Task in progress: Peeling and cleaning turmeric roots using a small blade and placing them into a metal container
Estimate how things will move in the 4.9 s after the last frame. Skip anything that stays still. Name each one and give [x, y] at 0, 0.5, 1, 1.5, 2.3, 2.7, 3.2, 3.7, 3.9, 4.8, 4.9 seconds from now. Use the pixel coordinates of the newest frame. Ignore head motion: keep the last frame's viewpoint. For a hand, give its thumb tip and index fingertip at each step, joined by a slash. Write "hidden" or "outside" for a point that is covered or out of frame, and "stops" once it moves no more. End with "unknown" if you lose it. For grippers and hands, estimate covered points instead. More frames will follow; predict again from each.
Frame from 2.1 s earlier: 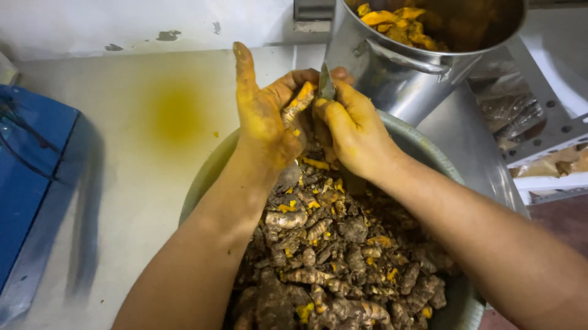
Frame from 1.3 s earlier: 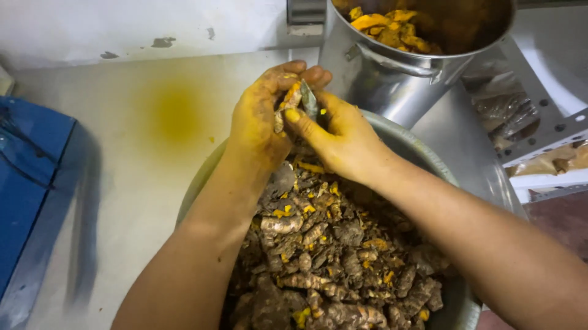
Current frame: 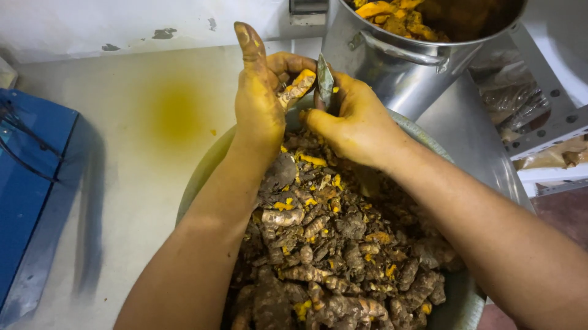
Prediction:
partly peeled turmeric root: [297, 88] [299, 90] [301, 94] [309, 93] [305, 99] [306, 94] [302, 93] [303, 101] [304, 102] [302, 100] [299, 99]
small knife: [324, 84] [324, 86] [318, 97] [300, 120] [302, 120] [301, 110] [300, 110] [295, 123] [294, 135] [296, 121] [296, 121]
left hand: [239, 30]/[315, 72] [247, 30]/[322, 78] [266, 34]/[325, 88] [262, 35]/[328, 83] [267, 49]/[326, 91] [258, 47]/[319, 85] [247, 45]/[316, 80] [254, 46]/[320, 92] [253, 40]/[325, 87] [241, 42]/[319, 87] [236, 41]/[315, 82]
right hand: [309, 115]/[293, 84] [294, 112]/[291, 72] [298, 130]/[308, 133] [287, 156]/[296, 153] [292, 151]/[298, 147] [294, 147]/[299, 147] [297, 142]/[303, 140] [294, 163]/[301, 156] [285, 169]/[285, 159] [299, 152]/[301, 147] [303, 149]/[306, 143]

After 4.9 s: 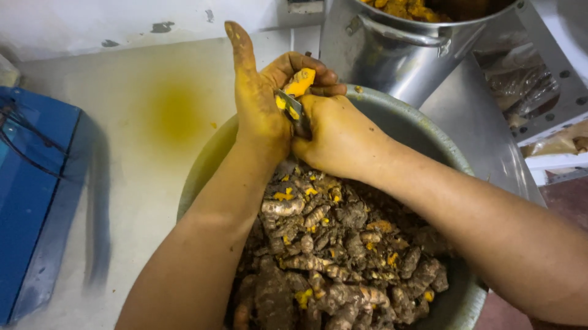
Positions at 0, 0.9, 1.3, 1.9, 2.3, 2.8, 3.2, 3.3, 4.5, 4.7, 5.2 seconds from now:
small knife: [294, 111] [303, 92] [296, 111] [303, 91] [299, 98] [300, 109] [302, 102] [302, 103] [305, 97] [302, 101] [301, 116]
left hand: [230, 29]/[312, 69] [229, 33]/[301, 61] [234, 32]/[315, 70] [225, 27]/[303, 62] [233, 38]/[255, 31] [242, 35]/[310, 78] [233, 26]/[308, 70] [239, 28]/[310, 70] [244, 25]/[305, 63] [246, 27]/[307, 69] [252, 26]/[315, 69]
right hand: [302, 140]/[306, 134] [318, 115]/[319, 95] [298, 155]/[300, 146] [319, 115]/[317, 69] [305, 127]/[311, 85] [307, 146]/[311, 140] [314, 134]/[321, 119] [318, 130]/[323, 117] [321, 124]/[322, 101] [317, 129]/[319, 109] [303, 158]/[311, 153]

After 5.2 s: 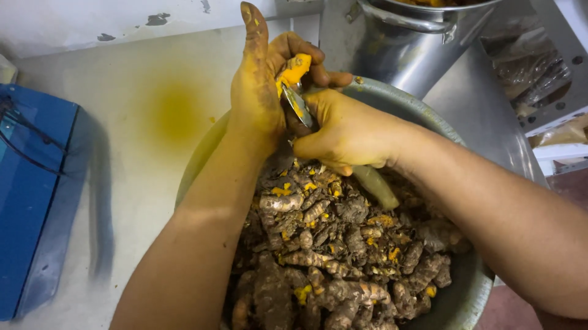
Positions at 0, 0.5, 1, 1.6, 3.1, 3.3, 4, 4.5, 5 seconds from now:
partly peeled turmeric root: [292, 73] [288, 73] [288, 78] [286, 76] [293, 81] [292, 82] [293, 64] [275, 60] [284, 66]
small knife: [299, 107] [301, 90] [295, 92] [288, 110] [290, 107] [288, 114] [325, 54] [316, 60] [310, 54]
left hand: [244, 11]/[312, 57] [226, 20]/[307, 56] [223, 14]/[305, 63] [217, 20]/[306, 61] [223, 14]/[314, 69] [223, 17]/[315, 69] [214, 6]/[309, 39] [188, 12]/[298, 28] [201, 12]/[298, 37]
right hand: [301, 151]/[310, 146] [313, 124]/[310, 120] [308, 119]/[315, 103] [301, 131]/[301, 117] [297, 141]/[304, 136] [296, 148]/[304, 136] [289, 75]/[303, 82] [306, 77]/[308, 87] [309, 64]/[317, 91]

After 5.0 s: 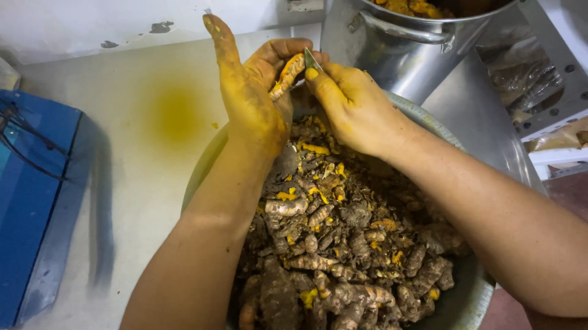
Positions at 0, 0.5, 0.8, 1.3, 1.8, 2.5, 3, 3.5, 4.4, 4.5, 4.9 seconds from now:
partly peeled turmeric root: [288, 75] [291, 80] [292, 82] [294, 80] [290, 82] [296, 80] [292, 89] [286, 82] stops
small knife: [312, 64] [318, 66] [313, 73] [313, 70] [298, 90] [312, 74] [286, 97] [313, 69] [295, 93] [302, 83] [300, 89]
left hand: [208, 24]/[302, 48] [215, 25]/[299, 56] [225, 28]/[293, 67] [224, 32]/[301, 60] [220, 43]/[295, 64] [222, 35]/[300, 62] [224, 44]/[293, 72] [206, 36]/[296, 57] [212, 46]/[292, 66] [211, 40]/[291, 64] [211, 36]/[292, 64]
right hand: [311, 73]/[318, 99] [298, 79]/[319, 85] [294, 87]/[325, 88] [294, 87]/[326, 91] [285, 101]/[302, 97] [288, 94]/[319, 89] [290, 105]/[307, 104] [295, 84]/[320, 87] [277, 108]/[306, 102] [278, 104]/[308, 86] [278, 107]/[304, 103]

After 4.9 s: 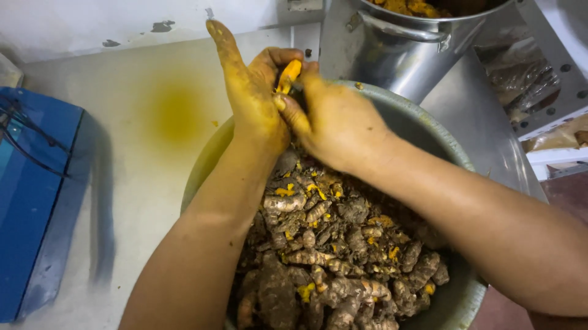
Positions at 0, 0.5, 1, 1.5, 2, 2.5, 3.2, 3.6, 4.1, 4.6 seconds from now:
partly peeled turmeric root: [288, 78] [285, 83] [298, 72] [282, 80] [288, 85] [288, 87] [290, 82] [290, 85] [296, 88] [287, 81]
small knife: [298, 85] [284, 98] [316, 68] [310, 67] [309, 71] [299, 87] [306, 82] [305, 84] [293, 109] [298, 95]
left hand: [210, 32]/[289, 60] [211, 31]/[288, 63] [256, 30]/[318, 48] [209, 33]/[294, 49] [218, 43]/[295, 59] [221, 44]/[301, 60] [221, 34]/[302, 55] [226, 28]/[312, 64] [227, 28]/[308, 73] [209, 26]/[305, 54]
right hand: [276, 103]/[302, 100] [282, 108]/[304, 113] [292, 81]/[299, 98] [307, 78]/[312, 98] [296, 86]/[307, 73] [293, 106]/[306, 122] [300, 112]/[306, 114] [298, 114]/[305, 117] [291, 142]/[303, 138] [296, 132]/[306, 125]

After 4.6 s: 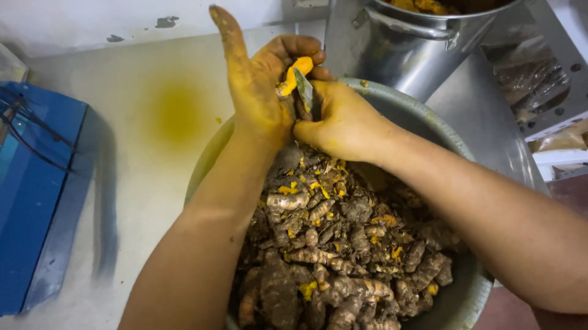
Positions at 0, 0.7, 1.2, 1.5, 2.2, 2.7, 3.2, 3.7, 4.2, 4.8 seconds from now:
partly peeled turmeric root: [293, 77] [287, 69] [300, 74] [302, 81] [297, 77] [301, 79] [292, 79] [299, 91] [298, 93] [292, 74]
small knife: [304, 92] [303, 92] [302, 92] [300, 107] [300, 101] [300, 114] [324, 61] [328, 67] [312, 78] [307, 88]
left hand: [215, 20]/[311, 50] [202, 14]/[299, 38] [218, 22]/[313, 52] [222, 26]/[317, 61] [217, 16]/[312, 55] [228, 18]/[321, 54] [224, 21]/[311, 42] [273, 14]/[339, 62] [264, 15]/[331, 73] [226, 13]/[315, 53]
right hand: [301, 129]/[312, 122] [303, 135]/[307, 127] [304, 129]/[305, 120] [300, 147]/[302, 139] [308, 135]/[305, 124] [305, 154]/[302, 148] [302, 89]/[310, 57] [306, 93]/[314, 90] [306, 104]/[298, 79] [289, 125]/[300, 116]

